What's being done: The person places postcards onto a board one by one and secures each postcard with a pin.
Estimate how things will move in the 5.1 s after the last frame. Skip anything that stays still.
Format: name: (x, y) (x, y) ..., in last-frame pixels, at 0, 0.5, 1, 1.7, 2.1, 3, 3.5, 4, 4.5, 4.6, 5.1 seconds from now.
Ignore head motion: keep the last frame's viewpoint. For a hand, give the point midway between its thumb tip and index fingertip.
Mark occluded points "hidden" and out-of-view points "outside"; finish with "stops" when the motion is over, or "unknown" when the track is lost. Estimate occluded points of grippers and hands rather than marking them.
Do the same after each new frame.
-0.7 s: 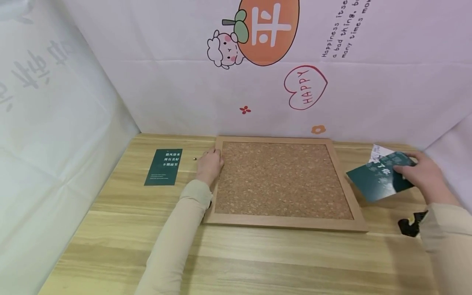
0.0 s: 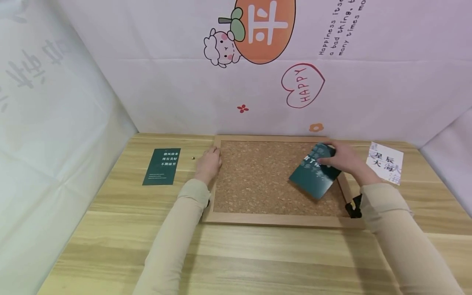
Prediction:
dark green postcard with large white and faded characters: (317, 171) (283, 174) (263, 177) (251, 178) (246, 177) (242, 180) (242, 180) (242, 180) (237, 178) stops
right hand: (325, 150) (286, 155) (268, 157) (256, 160) (250, 159) (247, 163) (252, 168) (246, 176) (241, 175) stops

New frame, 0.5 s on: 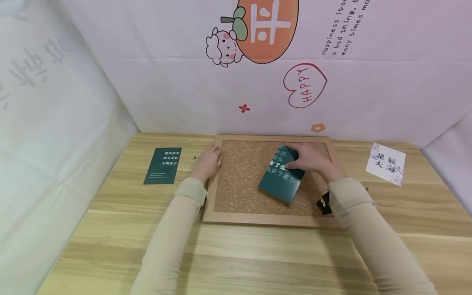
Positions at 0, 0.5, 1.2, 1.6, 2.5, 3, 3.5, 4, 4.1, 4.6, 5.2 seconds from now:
dark green postcard with large white and faded characters: (284, 175) (264, 177) (252, 178) (247, 177) (244, 179) (243, 180) (243, 180) (238, 178) (237, 178) stops
right hand: (287, 155) (269, 157) (258, 160) (252, 159) (248, 163) (253, 168) (248, 176) (242, 175) stops

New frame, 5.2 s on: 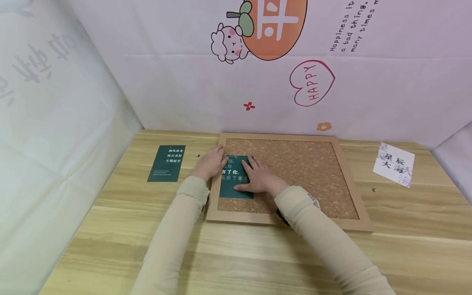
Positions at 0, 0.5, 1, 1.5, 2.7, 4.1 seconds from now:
small metal thumbtack: (198, 156) hidden hidden hidden (209, 151) (237, 157)
left hand: (232, 152) (225, 148) (204, 147) (202, 153) (214, 152) (242, 154)

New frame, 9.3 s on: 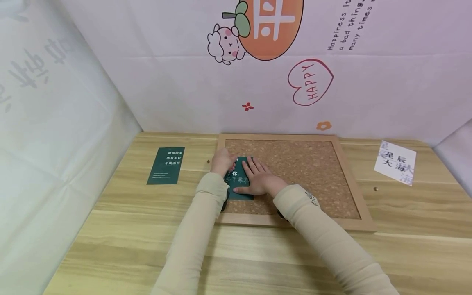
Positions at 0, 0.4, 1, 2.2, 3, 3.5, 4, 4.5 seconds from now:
left hand: (241, 160) (241, 160) (241, 160) (241, 160) (240, 157) (231, 150) (226, 152) (232, 155)

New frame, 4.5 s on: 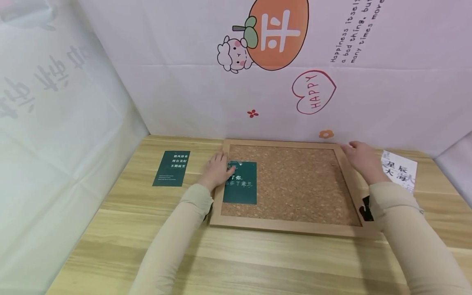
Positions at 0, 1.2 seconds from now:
right hand: (351, 143) (410, 184)

